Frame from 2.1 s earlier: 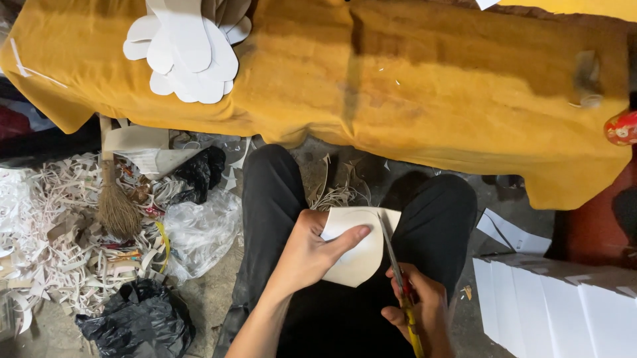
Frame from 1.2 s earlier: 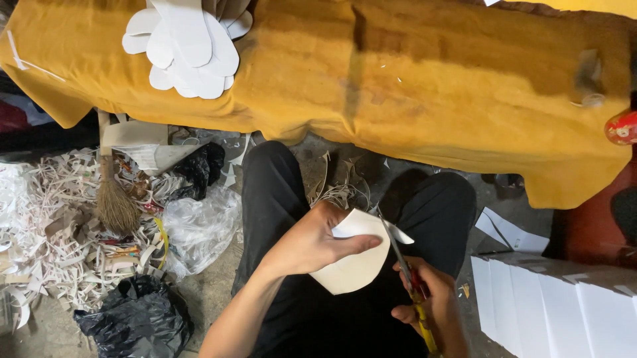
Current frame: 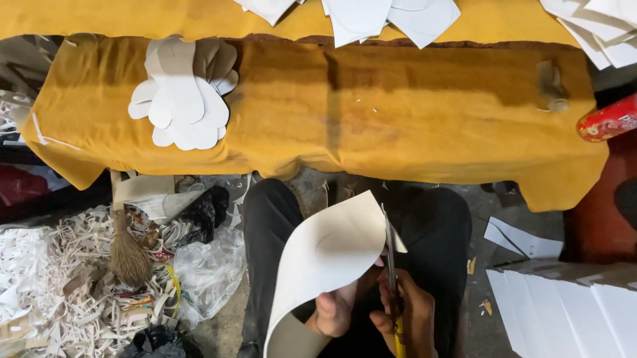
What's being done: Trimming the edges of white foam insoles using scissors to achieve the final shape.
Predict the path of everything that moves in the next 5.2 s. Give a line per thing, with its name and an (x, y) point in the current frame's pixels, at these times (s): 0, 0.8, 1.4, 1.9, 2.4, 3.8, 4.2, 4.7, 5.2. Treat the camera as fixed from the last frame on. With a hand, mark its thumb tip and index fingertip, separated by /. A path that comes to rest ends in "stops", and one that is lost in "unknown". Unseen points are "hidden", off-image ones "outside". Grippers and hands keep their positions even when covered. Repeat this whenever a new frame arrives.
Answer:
white foam insole: (309, 264) (293, 267) (286, 263) (291, 250) (294, 244) (312, 221) (308, 211) (317, 215) (328, 215)
scissors with yellow and red handles: (393, 283) (391, 292) (391, 294) (391, 295) (397, 295) (399, 295) (399, 293) (402, 292) (405, 291)
left hand: (351, 345)/(364, 344) (357, 254)/(354, 250) (361, 256)/(356, 268) (347, 252)/(339, 242) (349, 258)/(346, 246) (355, 257)/(349, 237) (355, 254)/(351, 237) (360, 258)/(357, 236) (362, 263)/(361, 235)
right hand: (374, 311)/(377, 284) (373, 319)/(374, 291) (374, 328)/(376, 289) (373, 327)/(377, 297) (377, 324)/(386, 296) (385, 328)/(393, 297) (381, 326)/(392, 297) (383, 323)/(395, 296) (385, 321)/(398, 292)

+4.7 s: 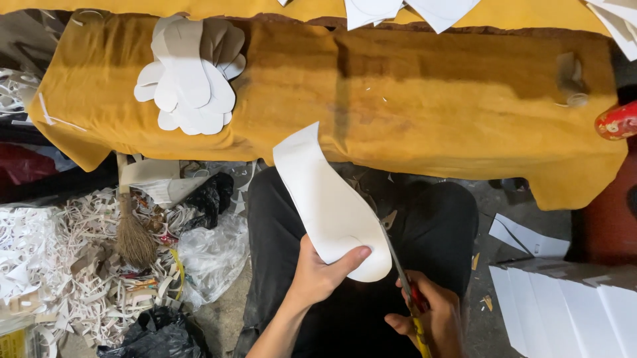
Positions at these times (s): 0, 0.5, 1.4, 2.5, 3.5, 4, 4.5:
white foam insole: (323, 204) (335, 204) (338, 201) (354, 217) (356, 223) (360, 228) (375, 239)
scissors with yellow and red handles: (406, 285) (409, 285) (407, 287) (413, 288) (406, 289) (407, 291) (408, 309)
left hand: (366, 249)/(363, 226) (368, 254)/(367, 226) (350, 232)/(343, 198) (364, 245)/(362, 215) (356, 233)/(366, 229) (361, 238)/(372, 232) (371, 243)/(378, 246)
right hand: (386, 315)/(399, 288) (388, 313)/(401, 285) (386, 311)/(399, 288) (385, 309)/(402, 280) (386, 322)/(393, 288) (387, 322)/(394, 281) (378, 322)/(398, 305)

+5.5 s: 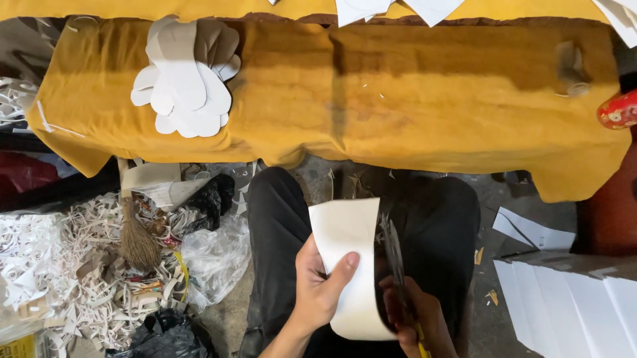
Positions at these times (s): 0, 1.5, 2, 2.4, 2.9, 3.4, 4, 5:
white foam insole: (356, 288) (367, 295) (362, 297) (363, 298) (357, 294) (345, 297) (333, 299) (340, 281)
scissors with yellow and red handles: (400, 283) (398, 288) (396, 287) (399, 287) (400, 289) (407, 288) (417, 291) (424, 285)
left hand: (351, 252)/(351, 228) (365, 239)/(349, 262) (363, 233)/(340, 263) (368, 240)/(357, 263) (369, 246)/(362, 262) (374, 252)/(346, 271) (373, 262)/(363, 268) (323, 252)/(351, 253)
right hand: (393, 310)/(379, 291) (393, 303)/(384, 293) (396, 315)/(382, 302) (393, 317)/(386, 300) (386, 326)/(392, 292) (390, 322)/(399, 289) (390, 325)/(409, 289) (398, 316)/(417, 277)

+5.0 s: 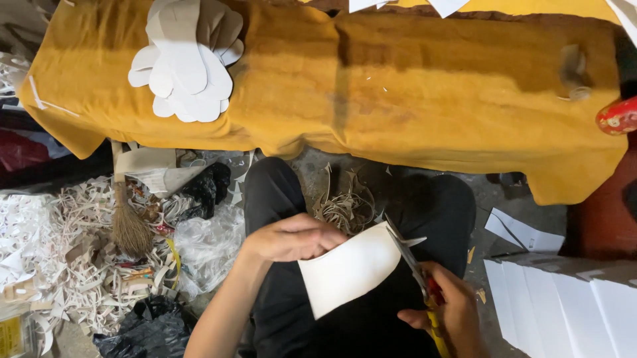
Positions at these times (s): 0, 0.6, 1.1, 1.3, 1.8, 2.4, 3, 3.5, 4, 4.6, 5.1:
white foam insole: (341, 273) (324, 244) (311, 249) (311, 248) (321, 234) (323, 219) (330, 206) (337, 208) (336, 199) (329, 192) (338, 194)
scissors with yellow and red handles: (422, 281) (397, 282) (399, 283) (400, 283) (402, 285) (405, 285) (411, 286) (409, 286) (404, 289) (398, 292) (399, 287)
left hand: (326, 244)/(352, 246) (369, 241)/(365, 227) (374, 239)/(376, 251) (376, 240)/(377, 251) (369, 240)/(366, 235) (372, 237)/(367, 230) (373, 240)/(371, 225) (378, 242)/(374, 224) (356, 222)/(356, 222) (353, 225)/(352, 203) (361, 233)/(360, 211)
right hand: (395, 311)/(415, 274) (371, 310)/(387, 284) (367, 308)/(387, 287) (373, 312)/(390, 283) (374, 313)/(393, 289) (380, 314)/(396, 286) (382, 313)/(401, 281) (383, 314)/(401, 284) (380, 314)/(397, 287) (375, 315)/(389, 289) (375, 319)/(392, 287)

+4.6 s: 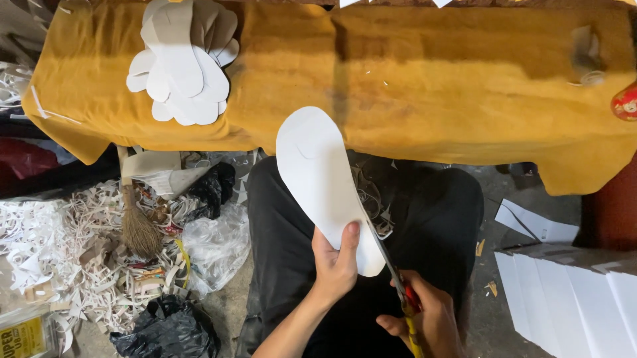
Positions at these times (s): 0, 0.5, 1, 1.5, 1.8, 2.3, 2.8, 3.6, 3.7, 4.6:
white foam insole: (326, 192) (336, 193) (339, 195) (344, 199) (349, 204) (350, 203) (350, 193) (347, 201) (347, 202) (350, 205)
scissors with yellow and red handles: (401, 289) (403, 284) (402, 284) (405, 284) (403, 284) (402, 284) (402, 282) (398, 301) (397, 303) (394, 308)
left hand: (351, 225)/(350, 202) (360, 233)/(359, 210) (363, 234)/(363, 214) (369, 237)/(368, 218) (374, 242)/(374, 231) (376, 244)/(378, 231) (361, 211)/(361, 214) (360, 222)/(359, 235) (360, 222)/(358, 237) (359, 221)/(364, 227)
right hand: (378, 314)/(393, 287) (377, 318)/(396, 285) (376, 316)/(397, 282) (377, 315)/(397, 284) (379, 309)/(391, 278) (377, 309)/(387, 284) (380, 313)/(386, 281) (375, 311)/(379, 281) (372, 309)/(380, 282) (365, 303)/(376, 281)

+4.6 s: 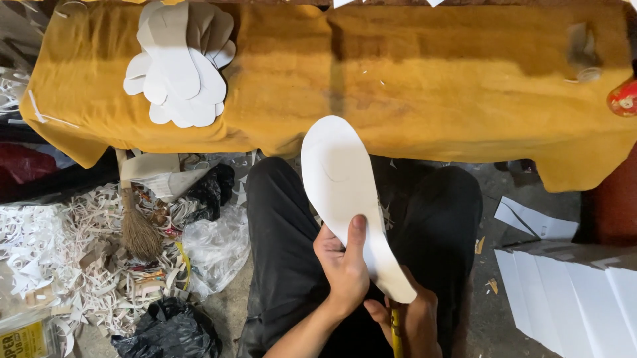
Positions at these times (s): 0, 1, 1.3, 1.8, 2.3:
white foam insole: (348, 205) (352, 205) (361, 205) stops
left hand: (357, 220)/(363, 227) (359, 220)/(361, 229) (367, 219)/(369, 224) (371, 218)/(375, 231) (370, 215)/(375, 223)
right hand: (365, 302)/(376, 280) (380, 306)/(382, 282) (376, 296)/(385, 279) (369, 291)/(379, 267) (371, 287)/(380, 280)

